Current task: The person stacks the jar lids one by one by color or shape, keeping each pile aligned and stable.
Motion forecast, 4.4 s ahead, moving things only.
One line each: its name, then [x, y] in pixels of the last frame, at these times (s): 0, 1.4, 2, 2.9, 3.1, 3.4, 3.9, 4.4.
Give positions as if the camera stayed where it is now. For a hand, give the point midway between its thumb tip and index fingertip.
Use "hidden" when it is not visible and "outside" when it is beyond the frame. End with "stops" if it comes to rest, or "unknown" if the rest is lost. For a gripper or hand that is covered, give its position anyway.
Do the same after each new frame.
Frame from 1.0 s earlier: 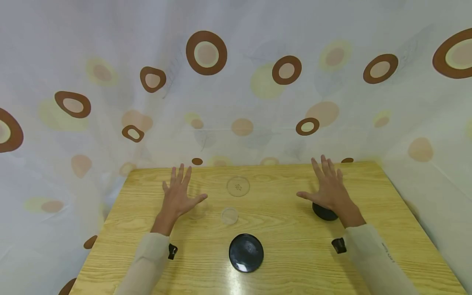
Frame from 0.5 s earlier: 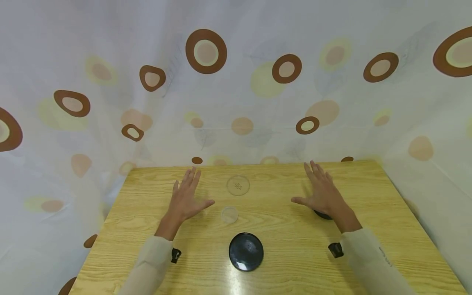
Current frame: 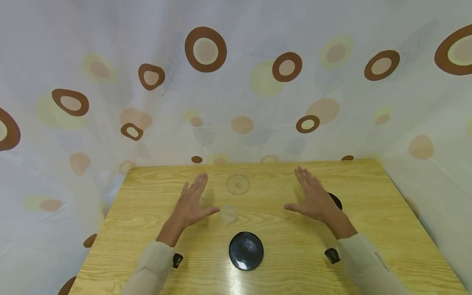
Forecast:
left hand: [219, 190] [231, 219] [234, 231] [239, 243] [240, 244] [241, 244] [242, 245] [244, 240]
right hand: [293, 187] [276, 213] [271, 222] [264, 238] [263, 239] [262, 241] [261, 243] [262, 238]

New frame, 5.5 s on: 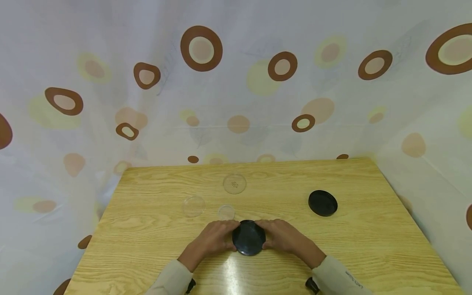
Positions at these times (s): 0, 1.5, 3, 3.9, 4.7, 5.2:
large black jar lid: [249, 238] [250, 227] stops
left hand: [245, 233] [255, 227] [278, 218] [291, 207] [297, 206] [303, 203]
right hand: [262, 231] [277, 222] [305, 211] [320, 206] [330, 203] [332, 203]

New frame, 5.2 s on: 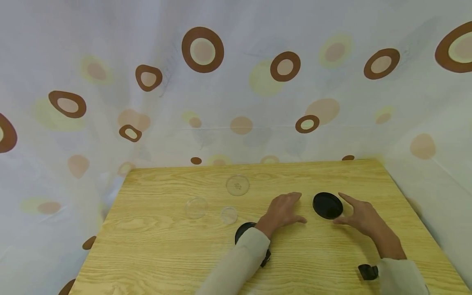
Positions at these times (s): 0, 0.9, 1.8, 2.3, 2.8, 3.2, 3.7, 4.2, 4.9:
left hand: [307, 205] [314, 203] [318, 202] [318, 204] [321, 207] [323, 204] [322, 202] [321, 201] [313, 201]

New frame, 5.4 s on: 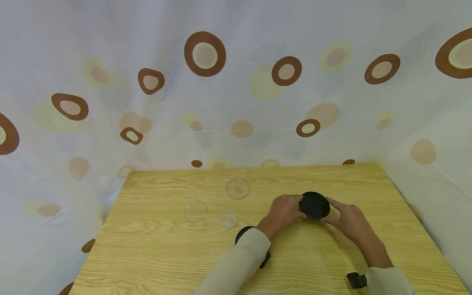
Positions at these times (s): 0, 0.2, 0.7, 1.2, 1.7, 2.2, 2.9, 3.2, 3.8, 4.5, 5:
smaller black jar lid: [314, 206] [311, 206] [304, 206] [296, 207] [287, 209] [279, 213] [269, 218] [267, 220] [260, 225] [255, 234] [253, 239]
left hand: [307, 204] [305, 204] [297, 206] [289, 206] [281, 208] [273, 212] [265, 217] [262, 219] [256, 224] [251, 232] [249, 238]
right hand: [326, 207] [323, 207] [317, 207] [309, 207] [300, 209] [293, 211] [283, 216] [280, 218] [274, 222] [269, 230] [266, 235]

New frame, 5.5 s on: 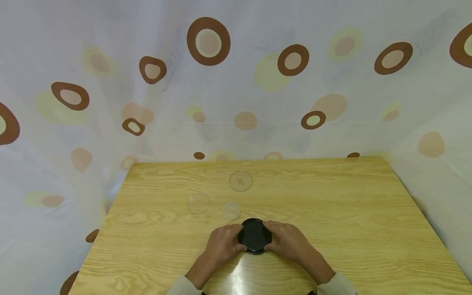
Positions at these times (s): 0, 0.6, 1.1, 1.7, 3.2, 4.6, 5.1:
left hand: [251, 234] [250, 238] [251, 236] [249, 224] [246, 200] [241, 184] [239, 182]
right hand: [268, 231] [267, 233] [268, 232] [269, 225] [266, 199] [258, 183] [257, 180]

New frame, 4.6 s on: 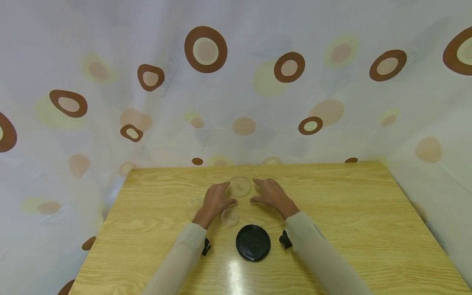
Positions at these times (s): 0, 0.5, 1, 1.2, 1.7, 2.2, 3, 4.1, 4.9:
large clear plastic lid: [240, 187] [240, 187] [240, 187] [240, 187] [240, 187] [239, 187] [241, 187] [248, 193] [255, 198]
left hand: [239, 189] [237, 187] [237, 188] [238, 188] [238, 188] [239, 189] [240, 188] [247, 193] [253, 197]
right hand: [256, 188] [255, 185] [253, 185] [252, 185] [251, 186] [251, 186] [254, 187] [261, 191] [267, 195]

